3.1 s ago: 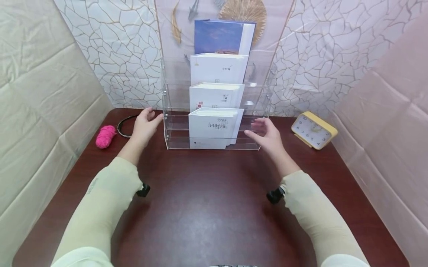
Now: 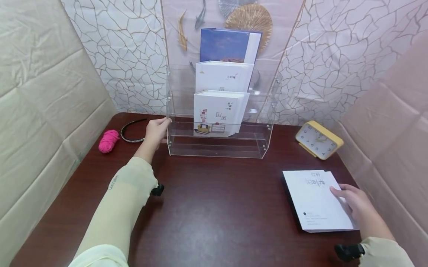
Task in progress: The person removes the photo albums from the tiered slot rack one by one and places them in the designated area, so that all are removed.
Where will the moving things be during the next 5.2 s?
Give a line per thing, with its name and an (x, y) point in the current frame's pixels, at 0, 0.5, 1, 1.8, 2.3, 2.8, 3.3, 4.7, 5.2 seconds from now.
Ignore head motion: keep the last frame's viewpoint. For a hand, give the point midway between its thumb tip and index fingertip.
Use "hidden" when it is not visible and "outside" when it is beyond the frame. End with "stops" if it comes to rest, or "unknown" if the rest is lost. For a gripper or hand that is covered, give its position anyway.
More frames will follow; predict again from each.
white photo album with yellow armchair drawing: (219, 114) (219, 114) (219, 114) (219, 114) (218, 114) (202, 107) (198, 103) (270, 174) (271, 194)

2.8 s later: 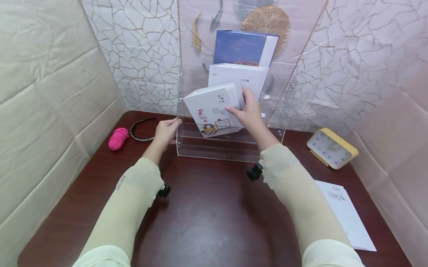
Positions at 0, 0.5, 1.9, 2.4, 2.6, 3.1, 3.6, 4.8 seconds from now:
white photo album with yellow armchair drawing: (215, 111) (212, 106) (281, 182) (281, 202) stops
white photo album with blue tent drawing: (236, 76) (236, 76) (236, 76) (236, 76) (236, 76) (236, 76) (236, 76) (230, 90)
right hand: (236, 101) (232, 95) (300, 167) (298, 186) (299, 188) (296, 185) (283, 102) (252, 82)

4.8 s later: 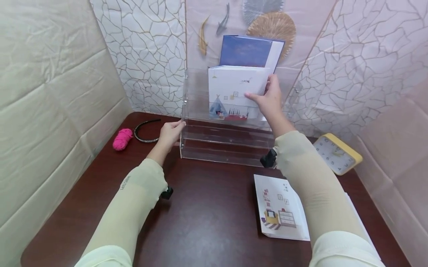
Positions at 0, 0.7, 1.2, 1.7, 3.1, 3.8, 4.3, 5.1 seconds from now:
white photo album with blue tent drawing: (237, 94) (224, 79) (254, 61) (240, 133) (230, 199) stops
blue photo album: (249, 55) (249, 55) (249, 55) (249, 55) (249, 55) (251, 67) (240, 57) (264, 33)
right hand: (257, 86) (245, 66) (276, 48) (264, 122) (242, 171) (275, 59) (259, 45) (296, 16)

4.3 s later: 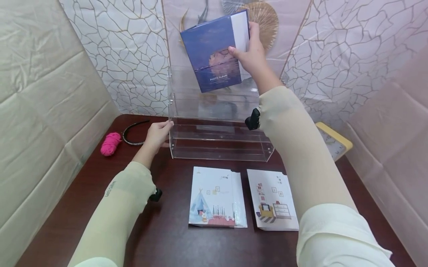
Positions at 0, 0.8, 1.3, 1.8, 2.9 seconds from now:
blue photo album: (218, 52) (239, 25) (207, 157) (174, 193) (156, 194)
right hand: (241, 38) (275, 6) (223, 134) (191, 166) (176, 182)

